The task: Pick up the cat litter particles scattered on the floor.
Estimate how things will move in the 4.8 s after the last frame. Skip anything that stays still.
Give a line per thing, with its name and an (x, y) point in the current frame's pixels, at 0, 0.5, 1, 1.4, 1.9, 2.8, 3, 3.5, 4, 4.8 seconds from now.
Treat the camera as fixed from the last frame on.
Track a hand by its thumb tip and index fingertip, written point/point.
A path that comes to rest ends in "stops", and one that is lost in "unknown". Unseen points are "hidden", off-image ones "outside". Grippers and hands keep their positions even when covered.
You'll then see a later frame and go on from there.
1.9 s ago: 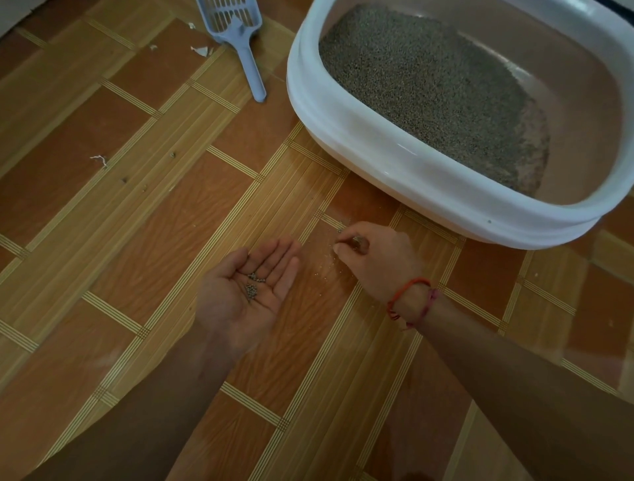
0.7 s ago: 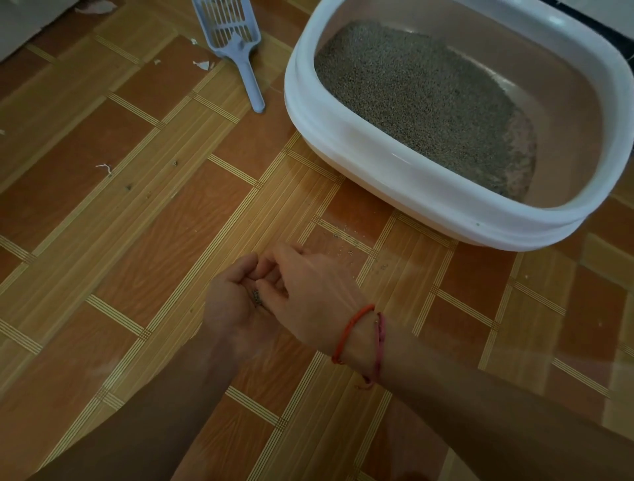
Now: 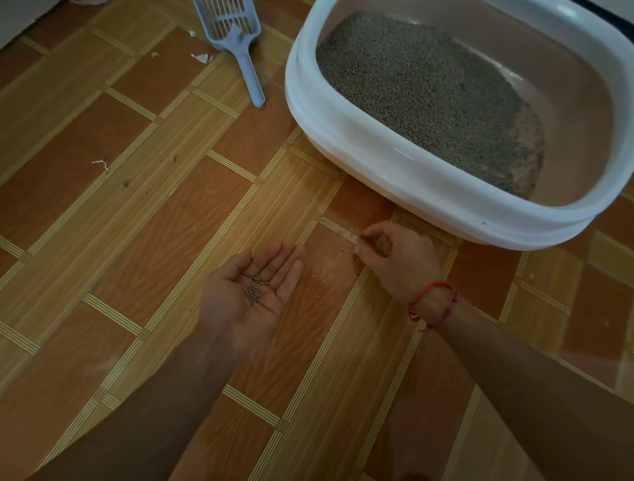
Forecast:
small handful of grey cat litter pellets: (255, 290) (255, 290) (254, 290) (260, 301) (255, 291) (258, 290) (255, 290) (254, 291) (235, 291) (214, 289)
left hand: (259, 249)/(291, 247) (260, 249)/(292, 247) (259, 250)/(291, 247) (268, 256)/(312, 256) (263, 250)/(296, 250) (262, 249)/(294, 247) (260, 249)/(292, 247) (259, 249)/(305, 246) (240, 238)/(279, 239) (215, 232)/(261, 227)
right hand: (357, 240)/(362, 231) (352, 240)/(352, 248) (330, 244)/(331, 250) (262, 284)/(269, 279) (320, 238)/(320, 237) (339, 226)/(339, 232) (320, 226)/(321, 235) (261, 276)/(260, 272) (312, 230)/(316, 231) (329, 244)/(337, 217)

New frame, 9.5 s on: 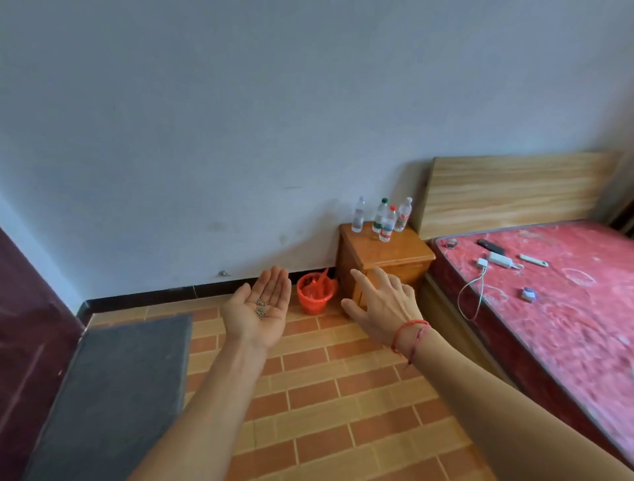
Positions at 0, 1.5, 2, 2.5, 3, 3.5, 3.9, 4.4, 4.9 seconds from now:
small handful of grey cat litter pellets: (261, 308) (298, 229) (308, 210) (310, 217) (305, 230) (304, 263) (305, 277) (305, 278) hidden
left hand: (254, 281)/(275, 271) (295, 216)/(307, 210) (305, 200)/(315, 196) (307, 210)/(315, 207) (303, 225)/(311, 222) (302, 259)/(310, 258) (301, 273)/(308, 274) (302, 271)/(308, 275) (305, 270)/(311, 275)
right hand: (344, 296)/(354, 266) (347, 229)/(354, 218) (346, 207)/(350, 201) (340, 217)/(343, 215) (331, 227)/(334, 225) (324, 260)/(328, 257) (324, 271)/(326, 269) (319, 274)/(322, 272) (320, 275)/(323, 273)

